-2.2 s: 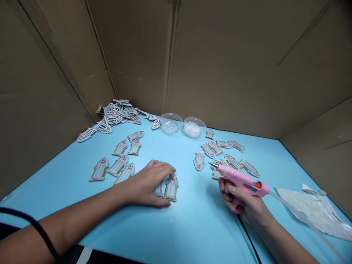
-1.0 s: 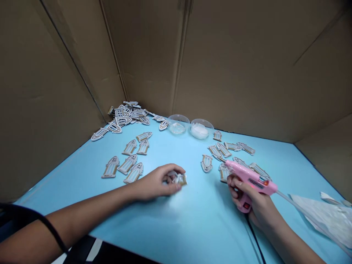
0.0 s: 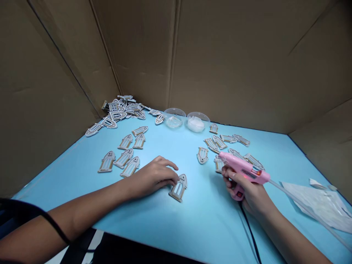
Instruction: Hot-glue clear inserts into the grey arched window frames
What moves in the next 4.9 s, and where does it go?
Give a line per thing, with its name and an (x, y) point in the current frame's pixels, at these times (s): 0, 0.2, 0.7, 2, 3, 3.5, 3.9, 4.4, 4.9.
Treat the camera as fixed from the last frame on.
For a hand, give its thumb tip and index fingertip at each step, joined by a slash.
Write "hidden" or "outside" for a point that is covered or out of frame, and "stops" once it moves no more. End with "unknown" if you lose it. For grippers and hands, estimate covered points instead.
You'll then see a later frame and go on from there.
pink hot glue gun: (244, 169) (244, 169) (245, 169) (245, 170) (247, 171) (235, 187) (231, 182) (214, 196) (215, 201)
grey arched window frame: (178, 188) (178, 188) (178, 188) (178, 188) (177, 188) (177, 177) (175, 183) (178, 186) (183, 189)
clear plastic insert: hidden hidden (168, 184) (179, 188) hidden hidden hidden hidden hidden
left hand: (176, 181)/(177, 186) (176, 181)/(176, 184) (159, 184)/(171, 176) (181, 185)/(185, 184) (173, 203)/(182, 173) (176, 194)/(174, 179) (170, 200)/(178, 176) (173, 202)/(181, 171) (177, 208)/(180, 172)
right hand: (225, 170)/(225, 175) (226, 170)/(225, 174) (225, 171)/(226, 175) (226, 171)/(225, 174) (228, 171)/(226, 175) (214, 188)/(218, 195) (214, 184)/(214, 187) (208, 198)/(217, 205) (210, 203)/(220, 209)

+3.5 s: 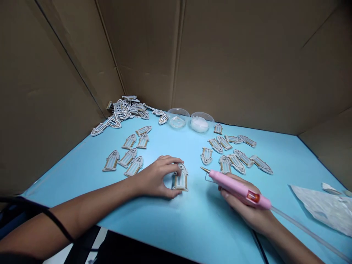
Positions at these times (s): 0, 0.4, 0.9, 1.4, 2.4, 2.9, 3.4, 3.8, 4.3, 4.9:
pink hot glue gun: (240, 190) (235, 184) (218, 199) (219, 204) (219, 205) (238, 183) (236, 182) (224, 190) (214, 195) (211, 201)
grey arched window frame: (180, 178) (178, 184) (181, 187) (186, 190) (185, 189) (179, 184) (179, 183) (178, 184) (179, 186) (181, 191)
left hand: (179, 194)/(177, 179) (173, 201)/(181, 177) (176, 203)/(184, 172) (180, 210)/(183, 173) (181, 210)/(181, 174) (176, 198)/(185, 172) (174, 196)/(175, 178) (171, 202)/(182, 173) (178, 207)/(177, 185) (182, 214)/(180, 191)
right hand: (218, 190)/(222, 197) (218, 186)/(218, 189) (212, 200)/(221, 207) (214, 205)/(224, 212) (212, 204)/(222, 211) (225, 183)/(223, 186) (223, 182)/(219, 181) (216, 191)/(227, 200) (211, 198)/(219, 204) (211, 205)/(217, 209)

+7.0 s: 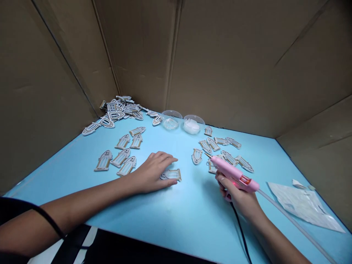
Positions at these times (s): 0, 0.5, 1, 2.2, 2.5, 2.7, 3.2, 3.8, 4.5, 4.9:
pink hot glue gun: (234, 175) (241, 172) (237, 173) (231, 178) (229, 177) (221, 180) (203, 196) (221, 184) (219, 184) (215, 185)
grey arched window frame: (171, 175) (186, 158) stops
grey arched window frame: (151, 162) (151, 162) (151, 162) (151, 162) (151, 162) (151, 162) (176, 179) (172, 179) stops
left hand: (177, 183)/(179, 163) (158, 156)/(147, 163) (163, 180)/(169, 168) (162, 151)/(155, 158) (162, 165)/(168, 151) (169, 193)/(175, 159) (172, 196)/(182, 164) (164, 159)/(168, 157) (163, 159)/(158, 163) (168, 199)/(175, 162)
right hand: (217, 175)/(218, 180) (222, 171)/(223, 176) (218, 171)/(220, 178) (213, 176)/(213, 180) (211, 176)/(213, 181) (205, 180)/(210, 185) (199, 197)/(205, 202) (209, 183)/(217, 193) (205, 184)/(208, 191) (205, 185)/(211, 194)

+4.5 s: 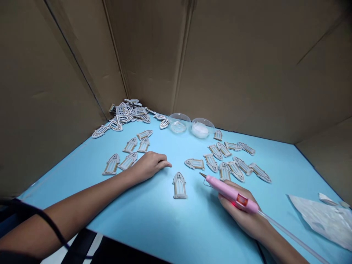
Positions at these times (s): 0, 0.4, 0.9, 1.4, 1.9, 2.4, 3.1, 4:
pink hot glue gun: (232, 194) (228, 196) (215, 209) (216, 212) (216, 210) (237, 192) (220, 202) (214, 212)
grey arched window frame: (179, 186) (179, 186) (183, 193) (186, 194) (185, 193) (177, 189) (176, 187) (182, 198)
left hand: (171, 164)/(165, 168) (176, 208)/(183, 168) (181, 214)/(191, 177) (182, 215)/(190, 180) (181, 212)/(187, 178) (171, 194)/(184, 175) (169, 205)/(180, 176) (182, 219)/(192, 183)
right hand: (217, 194)/(219, 202) (216, 195)/(223, 205) (211, 209)/(220, 217) (210, 210)/(221, 220) (214, 209)/(221, 217) (223, 191)/(218, 189) (215, 200)/(224, 210) (211, 212)/(219, 218)

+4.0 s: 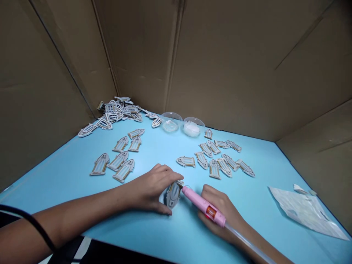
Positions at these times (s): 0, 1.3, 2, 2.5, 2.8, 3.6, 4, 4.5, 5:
pink hot glue gun: (203, 205) (226, 183) (234, 178) (232, 178) (231, 177) (235, 177) stops
grey arched window frame: (173, 194) (173, 175) (178, 179) stops
left hand: (173, 214)/(183, 179) (178, 186)/(182, 170) (177, 183)/(179, 174) (174, 179)/(172, 179) (176, 169)/(176, 172) (175, 158)/(173, 162) (176, 168)/(171, 169) (179, 166)/(175, 168) (171, 156)/(162, 162)
right hand: (201, 206)/(207, 210) (209, 185)/(213, 191) (217, 177)/(217, 184) (215, 178)/(214, 183) (214, 178)/(213, 182) (217, 178)/(217, 184) (216, 178)/(215, 182) stops

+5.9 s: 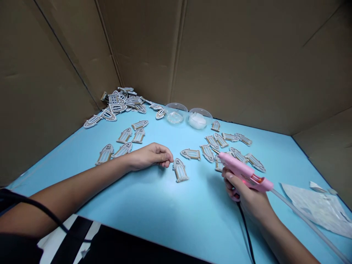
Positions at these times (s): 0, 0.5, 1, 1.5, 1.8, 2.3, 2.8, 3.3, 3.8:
left hand: (176, 158)/(170, 164) (176, 154)/(166, 164) (179, 161)/(173, 164) (174, 156)/(177, 157) (182, 165)/(182, 165) (184, 153)/(181, 156) (153, 139)/(149, 141) (178, 192)/(174, 178) (176, 167)/(171, 171)

